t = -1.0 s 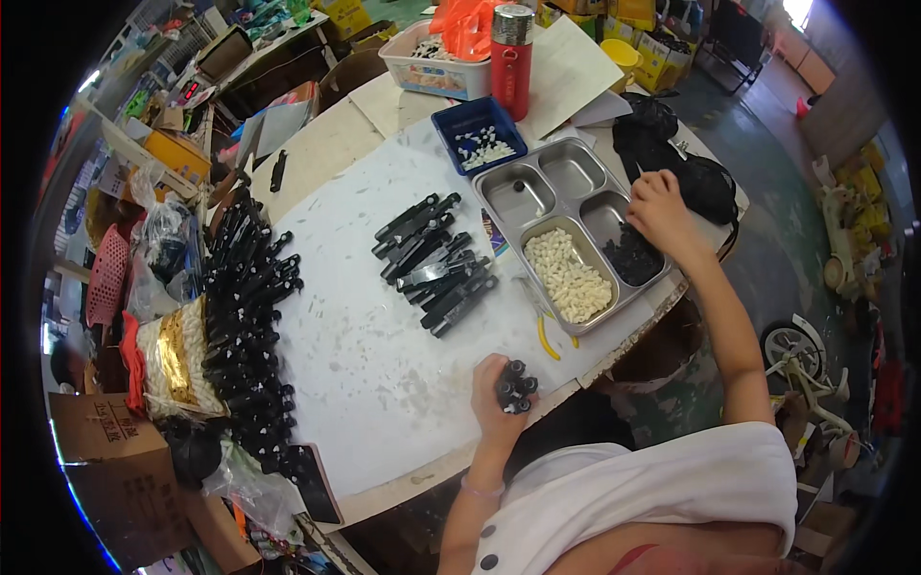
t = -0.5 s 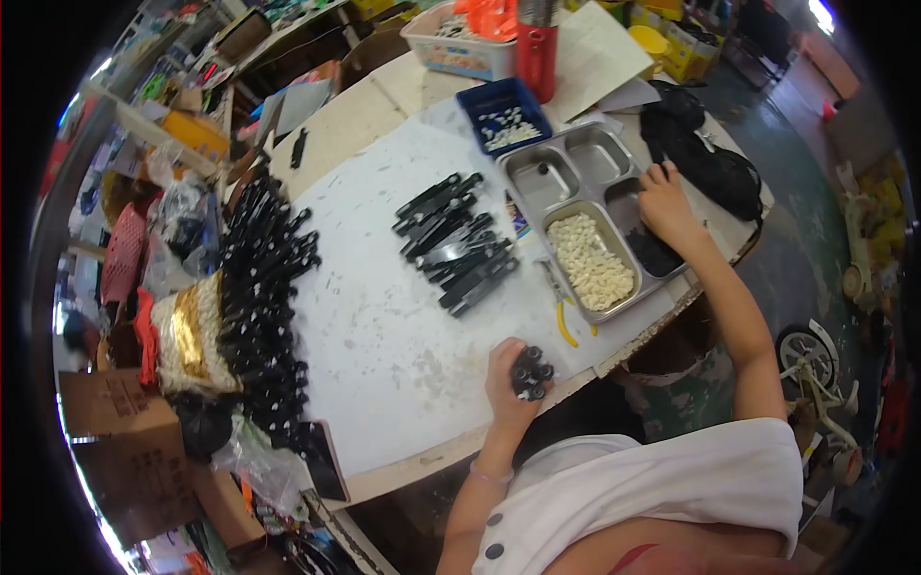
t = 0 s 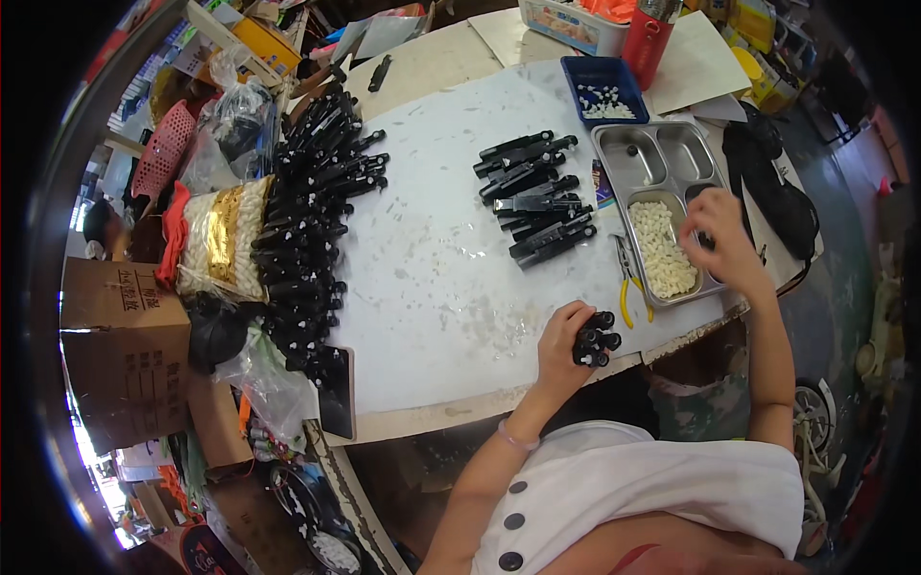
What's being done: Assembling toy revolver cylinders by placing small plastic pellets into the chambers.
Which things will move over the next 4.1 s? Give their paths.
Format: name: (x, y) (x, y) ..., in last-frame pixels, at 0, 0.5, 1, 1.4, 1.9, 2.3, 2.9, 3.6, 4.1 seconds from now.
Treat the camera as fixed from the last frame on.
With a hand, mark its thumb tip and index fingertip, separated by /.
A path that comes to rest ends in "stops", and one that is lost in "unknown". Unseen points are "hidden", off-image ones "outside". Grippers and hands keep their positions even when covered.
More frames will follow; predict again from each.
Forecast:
right hand: (688, 250)/(692, 240) (619, 358)/(617, 350) (629, 360)/(616, 360) (641, 328)/(633, 324) (666, 248)/(670, 240) (620, 362)/(617, 349) (606, 365)/(606, 349) (614, 380)/(617, 366) (651, 246)/(657, 240)

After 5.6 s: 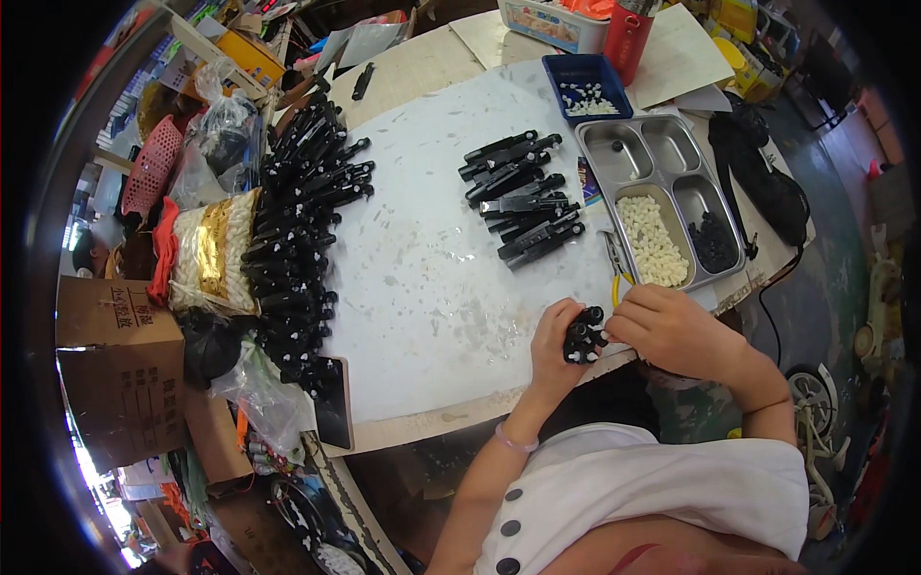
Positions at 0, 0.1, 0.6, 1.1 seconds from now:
right hand: (622, 343)/(623, 333) (626, 345)/(627, 337) (629, 300)/(634, 293) (650, 239)/(656, 231)

